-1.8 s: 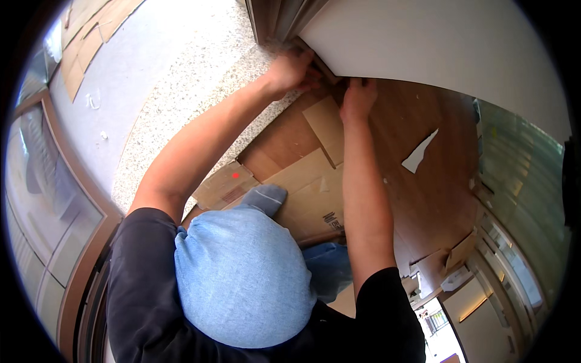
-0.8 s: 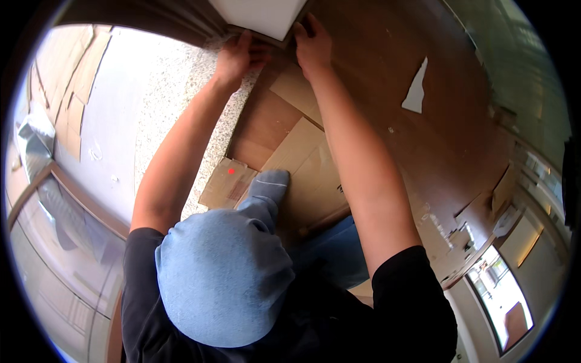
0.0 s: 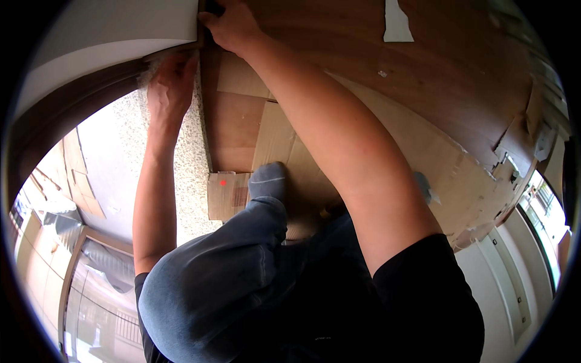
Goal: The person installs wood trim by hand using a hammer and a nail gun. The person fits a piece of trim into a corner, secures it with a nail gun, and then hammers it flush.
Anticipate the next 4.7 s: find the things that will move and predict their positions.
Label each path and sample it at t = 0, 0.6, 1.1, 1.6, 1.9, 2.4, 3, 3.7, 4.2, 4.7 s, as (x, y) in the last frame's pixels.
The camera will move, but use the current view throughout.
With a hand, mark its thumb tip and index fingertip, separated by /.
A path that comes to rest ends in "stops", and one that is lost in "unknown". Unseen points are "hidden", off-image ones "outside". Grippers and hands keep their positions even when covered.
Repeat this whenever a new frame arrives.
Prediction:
yellow pneumatic nail gun: hidden hidden hidden hidden hidden (380, 233) (378, 238) (376, 243) (394, 234) (398, 237)
left hand: (193, 58)/(184, 58) (188, 63)/(184, 63) (205, 76)/(209, 39) (216, 64)/(209, 31) (192, 63)/(191, 36) (209, 58)/(202, 32) (211, 56)/(206, 33) (185, 60)/(192, 28) (211, 57)/(210, 32) (216, 56)/(217, 25)
right hand: (200, 15)/outside (197, 19)/outside (204, 20)/(216, 1) (212, 19)/(225, 5) (362, 92)/(360, 77) (380, 239)/(389, 238) (425, 189)/(429, 191) (435, 180)/(431, 180) (383, 234)/(389, 235) (383, 237)/(389, 235)

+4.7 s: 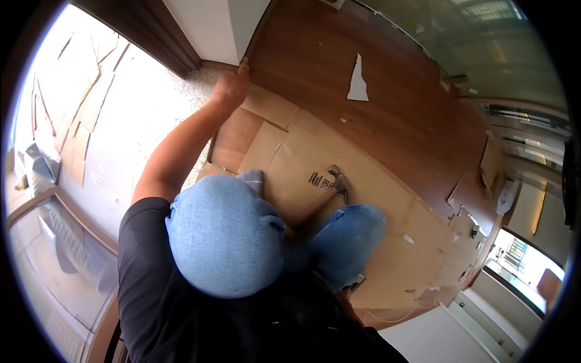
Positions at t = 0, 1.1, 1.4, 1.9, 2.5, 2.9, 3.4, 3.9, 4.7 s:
claw hammer with wooden handle: (325, 200) (325, 200) (325, 200) (325, 200) (325, 200) (327, 204) (313, 135) (276, 19) (296, 39)
yellow pneumatic nail gun: (354, 286) (359, 83) (359, 84) (353, 82) stops
left hand: (240, 85)/(247, 66) (228, 93)/(240, 72) (225, 91)/(240, 71) (225, 92)/(237, 73) (229, 93)/(242, 76) (232, 93)/(241, 75) (232, 97)/(242, 71) (238, 93)/(245, 64) (236, 95)/(246, 68)
right hand: (339, 286)/(344, 285) (348, 97)/(360, 93) (346, 97)/(358, 93) (361, 102)/(348, 100) (323, 166)/(328, 176) (333, 190)/(335, 199) (316, 127)/(321, 125) (278, 6)/(278, 22) (272, 36)/(284, 31)

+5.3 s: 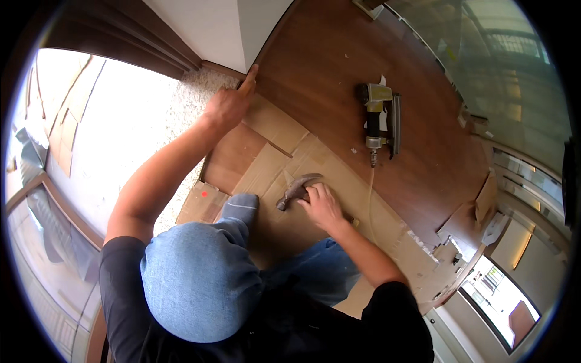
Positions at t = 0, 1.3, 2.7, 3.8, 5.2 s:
yellow pneumatic nail gun: (379, 114) (341, 94) (310, 82) (309, 80) (301, 76)
right hand: (301, 201)/(308, 190) (338, 98)/(343, 97) (296, 100)/(292, 85) stops

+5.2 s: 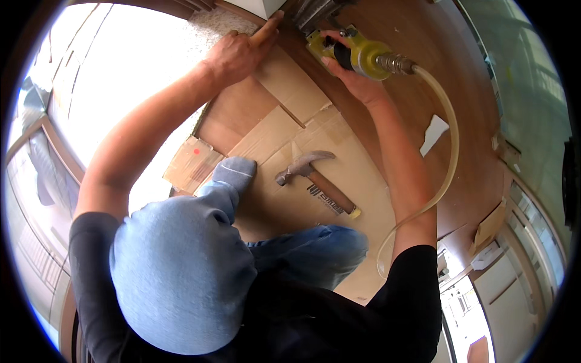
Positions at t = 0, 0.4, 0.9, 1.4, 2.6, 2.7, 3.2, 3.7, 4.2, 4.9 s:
yellow pneumatic nail gun: (338, 38) (379, 174) (368, 168) (371, 166) (327, 170) (326, 169) (369, 185) (361, 197) (364, 196) (363, 179)
left hand: (248, 50)/(272, 32) (234, 71)/(261, 52) (258, 36)/(274, 22) (238, 35)/(235, 27) (224, 30)/(241, 3) (220, 25)/(233, 3) (223, 28)/(235, 2) (224, 35)/(236, 1) (219, 35)/(235, 2) (303, 160)/(311, 152)
right hand: (327, 64)/(327, 45) (353, 174)/(367, 156) (353, 169)/(364, 156) (350, 169)/(361, 156) (344, 177)/(343, 160) (349, 179)/(341, 162) (379, 208)/(381, 185) (355, 206)/(355, 187) (358, 214)/(365, 202) (362, 179)/(362, 181)

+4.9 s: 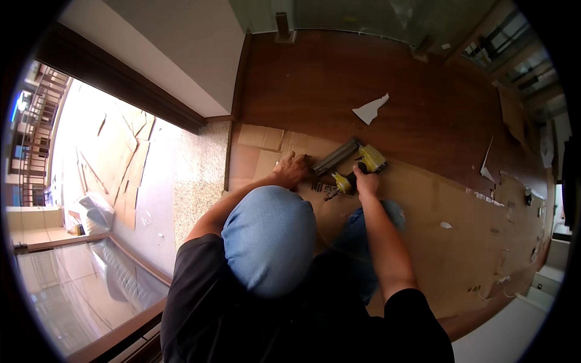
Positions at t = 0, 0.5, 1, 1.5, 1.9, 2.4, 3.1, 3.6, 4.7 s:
claw hammer with wooden handle: (313, 174) (282, 105) (298, 94) (301, 81) (301, 83) (301, 83) (297, 66) (231, 26) (231, 29)
yellow pneumatic nail gun: (354, 165) (372, 148) (375, 141) (365, 98) (361, 85) (364, 87) (345, 53) stops
left hand: (300, 176)/(304, 170) (269, 120)/(269, 107) (292, 108)/(285, 102) (293, 95)/(287, 89) (266, 63)/(261, 64) (261, 64)/(257, 66) (264, 67)/(260, 68) stops
right hand: (355, 166)/(363, 172) (378, 152)/(382, 152) (388, 148)/(389, 147) (377, 97)/(386, 104) (376, 91)/(377, 92) (380, 101)/(390, 102) (297, 72)/(291, 66) (226, 28)/(227, 22) (225, 30)/(227, 25)

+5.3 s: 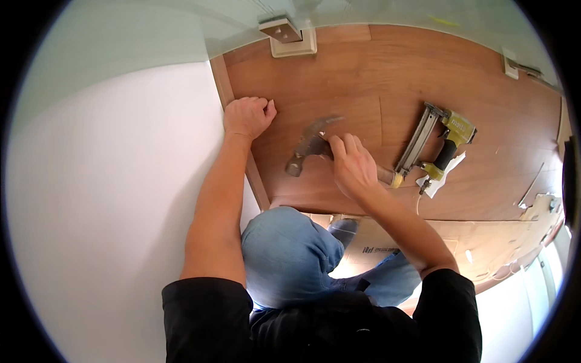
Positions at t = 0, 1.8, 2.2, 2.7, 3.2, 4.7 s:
claw hammer with wooden handle: (338, 154) (342, 171) stops
yellow pneumatic nail gun: (439, 145) (336, 91) (345, 97) (285, 79) (264, 72) (255, 66)
right hand: (332, 154)/(332, 141) (353, 121)/(346, 104) (343, 111)/(336, 86) (298, 92)/(281, 80) (282, 83)/(261, 75) (271, 76)/(252, 71)

